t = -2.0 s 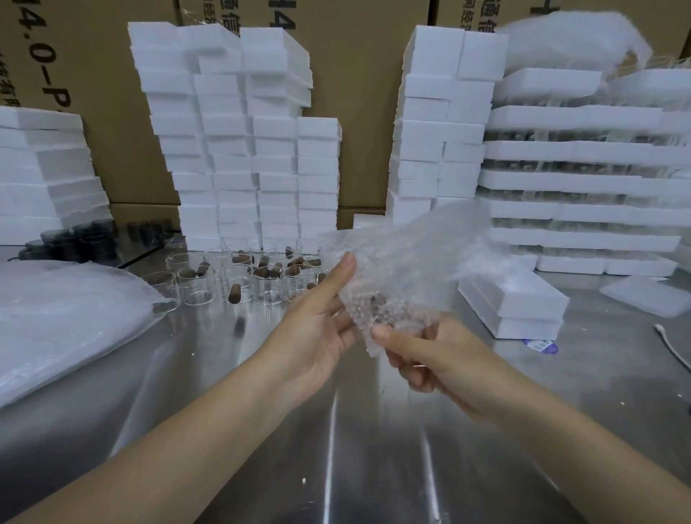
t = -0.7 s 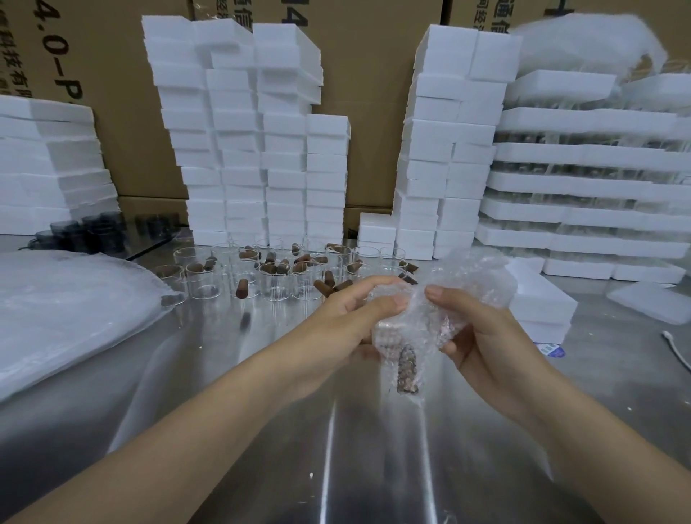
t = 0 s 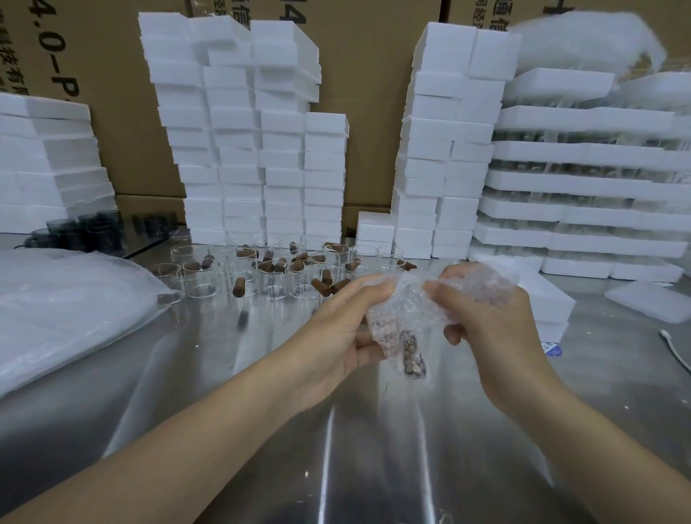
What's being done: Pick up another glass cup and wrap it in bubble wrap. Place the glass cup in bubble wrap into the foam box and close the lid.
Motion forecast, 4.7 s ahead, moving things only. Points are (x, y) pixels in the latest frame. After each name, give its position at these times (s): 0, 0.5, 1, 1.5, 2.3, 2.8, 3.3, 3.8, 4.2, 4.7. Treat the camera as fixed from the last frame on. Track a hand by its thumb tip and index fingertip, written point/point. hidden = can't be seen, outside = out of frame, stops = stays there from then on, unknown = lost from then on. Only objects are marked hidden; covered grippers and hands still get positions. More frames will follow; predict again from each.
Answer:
glass cup with wooden handle: (399, 319) (401, 318) (398, 314) (389, 309) (313, 248) (366, 316) (369, 326) (371, 327) (376, 334) (376, 334)
bubble wrap bag: (426, 308) (410, 313) (401, 316) (390, 312) (322, 243) (371, 316) (373, 326) (375, 327) (377, 334) (377, 334)
white foam box base: (542, 294) (542, 294) (542, 294) (542, 294) (404, 301) (388, 357) (388, 355) (388, 354) (387, 362) (387, 362)
white foam box lid: (548, 330) (548, 330) (548, 330) (548, 330) (548, 330) (548, 330) (548, 330) (548, 330) (509, 303) (384, 281)
left hand: (397, 285)/(408, 278) (396, 282)/(402, 273) (401, 284)/(401, 273) (385, 284)/(384, 276) (337, 250)/(324, 238) (379, 340)/(370, 292) (368, 328)/(376, 291) (374, 315)/(374, 282) (368, 304)/(368, 277) (360, 298)/(349, 240)
right hand: (429, 286)/(441, 292) (431, 317)/(410, 286) (427, 318)/(413, 321) (443, 290)/(425, 285) (453, 338)/(450, 321) (440, 370)/(436, 359) (439, 371)/(433, 359) (435, 357)/(434, 356) (498, 326)/(508, 305) (443, 300)/(431, 278)

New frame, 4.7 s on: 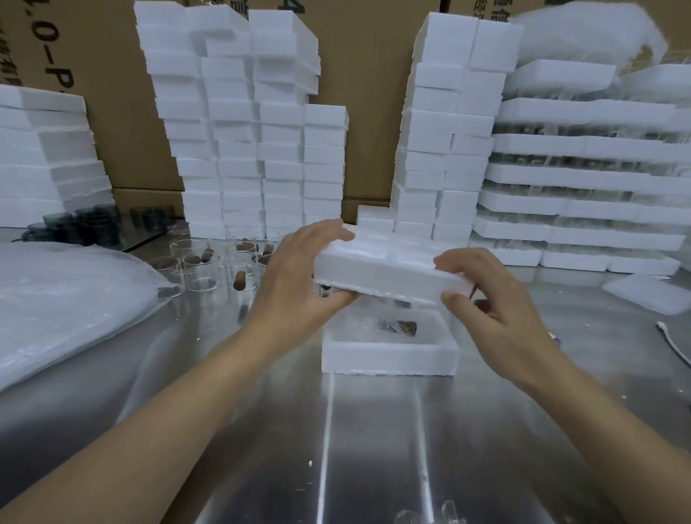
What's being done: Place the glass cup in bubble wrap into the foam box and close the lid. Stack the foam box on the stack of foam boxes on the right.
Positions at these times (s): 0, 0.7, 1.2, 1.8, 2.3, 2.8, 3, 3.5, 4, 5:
white foam box base: (389, 346) (389, 346) (389, 346) (389, 346) (389, 354) (390, 355) (388, 355) (383, 363) (376, 356) (374, 209)
white foam box lid: (393, 268) (399, 290) (393, 313) (390, 312) (390, 311) (392, 311) (392, 311) (386, 318) (378, 313) (375, 189)
left hand: (362, 290)/(351, 232) (342, 258)/(334, 290) (345, 270)/(344, 291) (380, 295)/(377, 265) (369, 331)/(371, 283) (359, 353)/(370, 285) (359, 349)/(370, 284) (351, 354)/(368, 287) (342, 339)/(359, 286) (346, 290)/(362, 289)
right hand: (445, 292)/(433, 269) (464, 273)/(442, 260) (444, 294)/(438, 294) (427, 294)/(419, 275) (420, 331)/(414, 283) (419, 335)/(415, 283) (420, 349)/(417, 284) (434, 367)/(417, 294) (436, 361)/(417, 292) (369, 210)/(403, 180)

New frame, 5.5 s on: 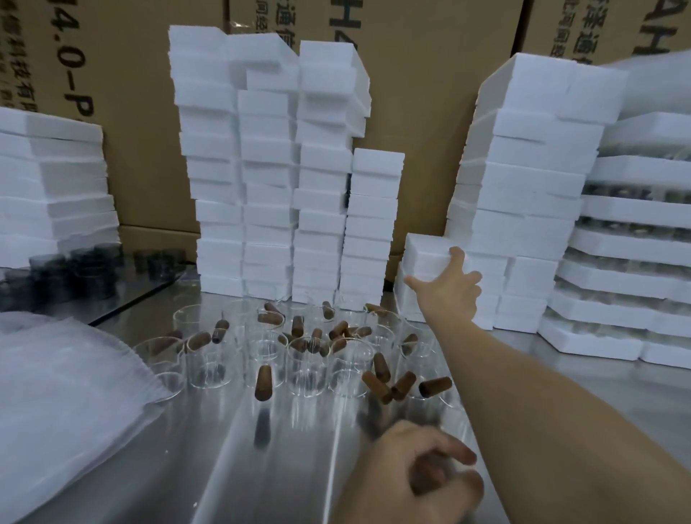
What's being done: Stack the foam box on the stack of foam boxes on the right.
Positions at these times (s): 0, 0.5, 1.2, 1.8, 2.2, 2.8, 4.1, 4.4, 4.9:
pair of white foam box halves: (377, 173) (377, 173) (377, 173) (377, 173) hidden hidden (682, 452) (690, 454) (669, 447)

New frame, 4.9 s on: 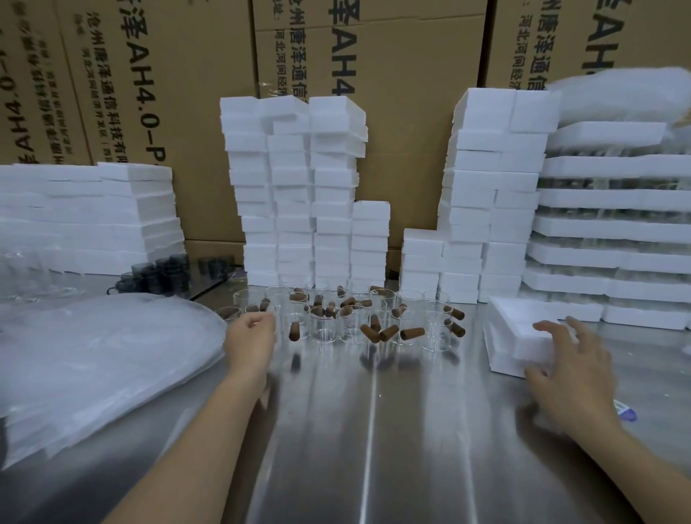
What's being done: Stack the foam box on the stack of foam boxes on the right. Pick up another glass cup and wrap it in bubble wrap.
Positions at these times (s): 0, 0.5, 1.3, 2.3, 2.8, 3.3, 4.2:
glass cup with wooden handle: (225, 325) (225, 325) (234, 326) (233, 314) (266, 283) (373, 316) (429, 273)
bubble wrap bag: hidden hidden hidden (177, 331) (208, 315) (225, 359) (225, 359)
left hand: (268, 319)/(276, 320) (301, 322)/(294, 325) (263, 322)/(244, 309) (260, 334)/(258, 332) (297, 310)/(285, 288) (379, 327)/(381, 333) (434, 316)/(440, 314)
right hand: (535, 375)/(539, 332) (531, 373)/(536, 336) (530, 373)/(534, 339) (530, 372)/(534, 340) (525, 366)/(536, 326) (485, 354)/(493, 310) (445, 332)/(436, 327)

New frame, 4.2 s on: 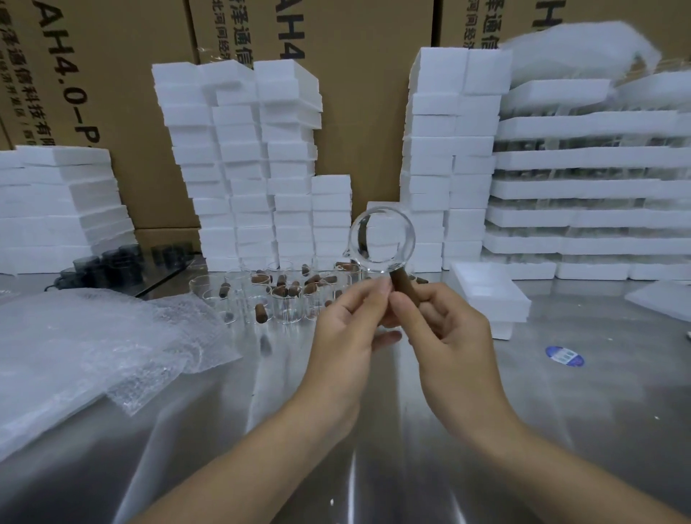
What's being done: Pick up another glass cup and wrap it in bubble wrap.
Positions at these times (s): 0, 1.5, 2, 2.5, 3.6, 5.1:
glass cup with wooden handle: (382, 239) (363, 248) (366, 247) (376, 247) (364, 247) (386, 291)
left hand: (387, 283)/(395, 280) (368, 279)/(412, 278) (369, 280)/(411, 279) (393, 288)/(403, 308) (394, 281)/(411, 291) (416, 317)/(373, 244)
right hand: (398, 297)/(389, 293) (378, 310)/(375, 303) (380, 308)/(371, 307) (395, 290)/(367, 324) (391, 289)/(360, 314) (433, 273)/(421, 281)

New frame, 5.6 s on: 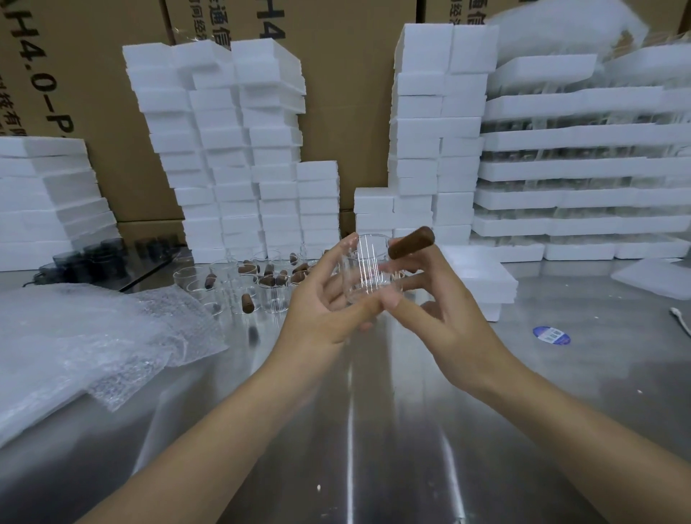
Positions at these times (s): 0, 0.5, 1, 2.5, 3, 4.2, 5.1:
glass cup with wooden handle: (369, 266) (377, 265) (382, 269) (378, 273) (366, 292) (389, 301) (392, 279)
bubble wrap bag: (160, 341) (160, 341) (160, 341) (160, 341) (160, 341) (265, 375) (328, 327)
left hand: (394, 290)/(358, 232) (387, 290)/(357, 226) (385, 295)/(362, 244) (379, 308)/(361, 251) (371, 321)/(363, 267) (294, 344)/(277, 338) (333, 305)/(329, 323)
right hand: (387, 290)/(389, 251) (385, 296)/(401, 239) (385, 300)/(398, 240) (391, 302)/(396, 254) (392, 312)/(388, 270) (414, 305)/(415, 323) (415, 289)/(407, 308)

